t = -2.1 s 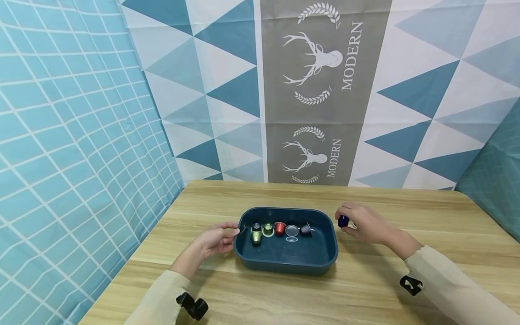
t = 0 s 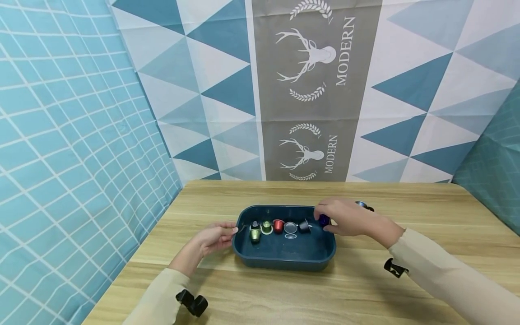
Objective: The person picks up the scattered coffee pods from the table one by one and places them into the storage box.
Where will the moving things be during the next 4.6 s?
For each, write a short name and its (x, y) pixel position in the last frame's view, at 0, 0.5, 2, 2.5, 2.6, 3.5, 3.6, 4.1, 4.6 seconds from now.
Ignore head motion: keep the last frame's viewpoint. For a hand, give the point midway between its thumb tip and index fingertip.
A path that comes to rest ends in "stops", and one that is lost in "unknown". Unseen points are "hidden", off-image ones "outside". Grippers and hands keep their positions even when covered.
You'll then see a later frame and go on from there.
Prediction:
dark blue coffee pod: (324, 220) (321, 222) (286, 223) (273, 227) (272, 229) (268, 236) stops
right hand: (317, 227) (314, 229) (282, 231) (268, 234) (267, 236) (259, 236) (260, 235) (276, 233) (289, 228)

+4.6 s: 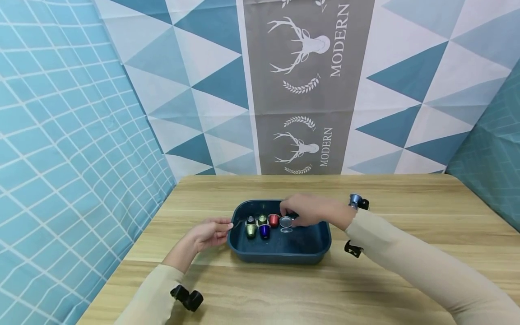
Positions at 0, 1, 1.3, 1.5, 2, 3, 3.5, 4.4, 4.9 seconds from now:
right hand: (284, 223) (335, 208) (346, 207) (351, 207) (358, 206) (361, 215) stops

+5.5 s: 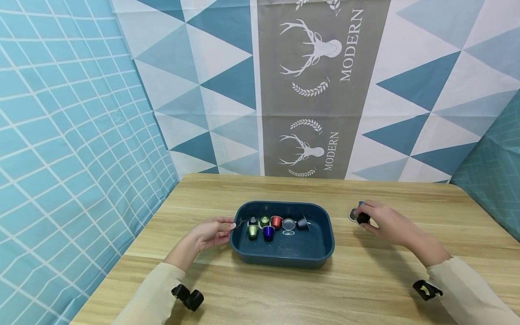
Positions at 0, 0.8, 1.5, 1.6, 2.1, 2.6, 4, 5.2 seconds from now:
black coffee pod: (363, 218) (353, 215) (343, 213) (341, 214) (328, 214) (317, 218) (284, 223) (280, 232)
right hand: (356, 223) (346, 221) (336, 219) (334, 219) (320, 220) (309, 223) (278, 228) (280, 228)

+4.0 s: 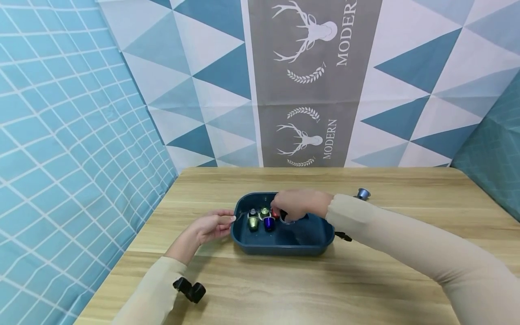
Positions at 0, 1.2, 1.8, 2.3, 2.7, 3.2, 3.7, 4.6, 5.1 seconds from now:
black coffee pod: (284, 215) (277, 223) stops
right hand: (278, 220) (280, 220) (305, 213) (326, 201) (343, 202) (349, 204) (349, 203) (349, 207) (347, 207)

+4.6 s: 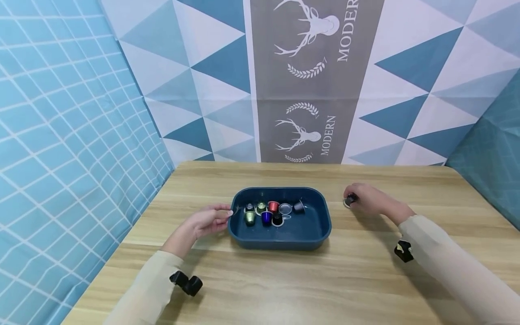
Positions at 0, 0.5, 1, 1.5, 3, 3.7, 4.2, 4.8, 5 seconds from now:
dark gray coffee pod: (349, 200) (350, 200) (336, 197) (314, 201) (289, 214) (282, 220) stops
right hand: (346, 203) (345, 203) (330, 201) (308, 205) (285, 215) (276, 215) (277, 215) (301, 200) (310, 196)

